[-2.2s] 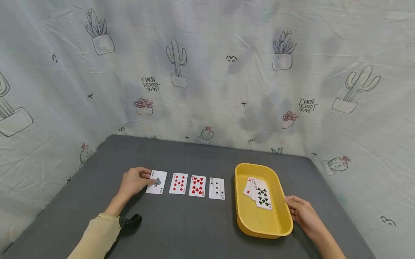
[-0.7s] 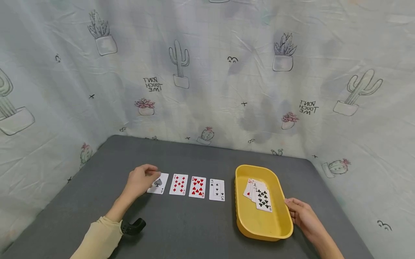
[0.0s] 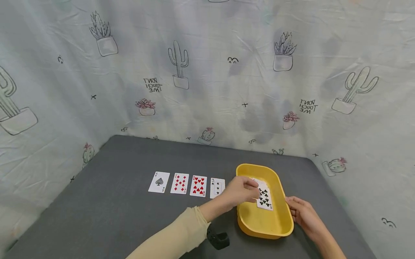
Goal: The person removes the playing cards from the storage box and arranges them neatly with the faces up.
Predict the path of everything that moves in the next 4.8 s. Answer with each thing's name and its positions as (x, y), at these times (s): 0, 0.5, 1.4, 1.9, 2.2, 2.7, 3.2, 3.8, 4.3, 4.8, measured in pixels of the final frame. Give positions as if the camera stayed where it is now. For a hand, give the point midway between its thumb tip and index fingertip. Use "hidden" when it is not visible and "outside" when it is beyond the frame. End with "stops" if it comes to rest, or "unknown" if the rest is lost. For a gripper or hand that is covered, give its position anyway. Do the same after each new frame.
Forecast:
ten of clubs card: (264, 199) (264, 200) (272, 200) (272, 202) (269, 204) (266, 205) (268, 207) (270, 209) (270, 208) (266, 217)
left hand: (258, 192) (260, 197) (262, 200) (261, 201) (262, 200) (258, 199) unknown

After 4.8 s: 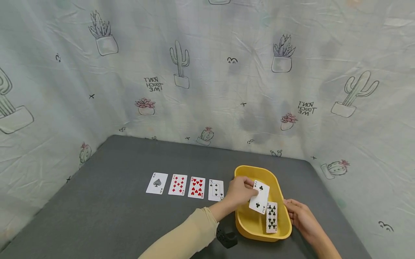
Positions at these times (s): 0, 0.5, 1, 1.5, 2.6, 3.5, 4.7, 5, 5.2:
two of clubs card: (259, 197) (250, 188) (204, 175) (137, 170) (137, 177) stops
left hand: (255, 191) (245, 182) (197, 170) (130, 166) (130, 174) (128, 176) (132, 167) (141, 165) (149, 166)

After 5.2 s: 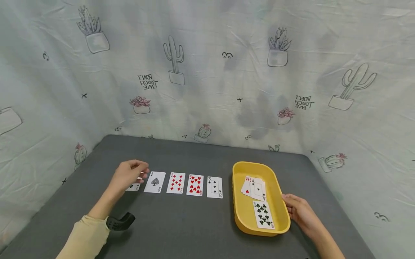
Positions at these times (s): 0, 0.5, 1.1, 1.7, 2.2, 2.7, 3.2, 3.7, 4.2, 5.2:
ten of clubs card: (263, 214) (263, 214) (263, 214) (268, 216) (270, 215) (263, 218) (257, 218) (260, 218) (263, 215) (275, 216)
left hand: (145, 166) (215, 185) (257, 194) (254, 197) (263, 201) (264, 207) (264, 204) (262, 208) (253, 196) (267, 204)

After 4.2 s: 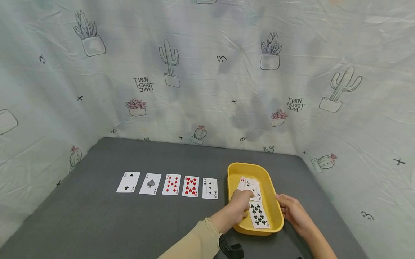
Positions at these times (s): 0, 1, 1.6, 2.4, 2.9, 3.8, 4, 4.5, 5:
ten of clubs card: (259, 214) (270, 216) (271, 217) (269, 208) (229, 175) (112, 174) (109, 176) (108, 180) (108, 181)
left hand: (248, 196) (262, 204) (269, 215) (266, 203) (224, 172) (104, 171) (99, 175) (97, 179) (96, 180)

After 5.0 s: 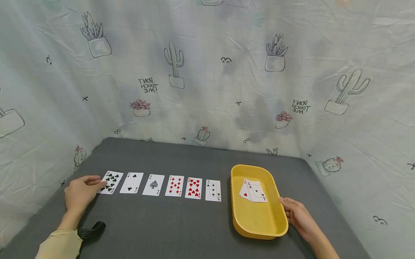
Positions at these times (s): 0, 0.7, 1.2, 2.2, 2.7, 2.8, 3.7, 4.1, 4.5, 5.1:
left hand: (97, 181) (96, 181) (96, 183) (97, 183) (90, 179) (90, 179) (183, 189) (244, 184) (251, 183) (251, 180)

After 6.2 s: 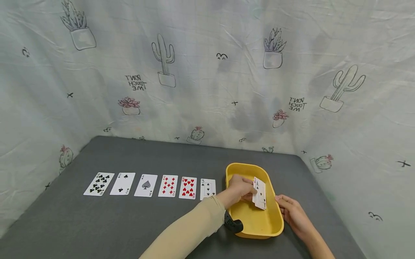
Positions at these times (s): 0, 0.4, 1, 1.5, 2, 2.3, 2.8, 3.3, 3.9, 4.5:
three of hearts card: (257, 191) (255, 188) (235, 185) (202, 199) (207, 222) stops
ace of spades card with small spade: (261, 194) (262, 205) (255, 210) stops
left hand: (254, 190) (251, 186) (228, 182) (194, 197) (198, 218) stops

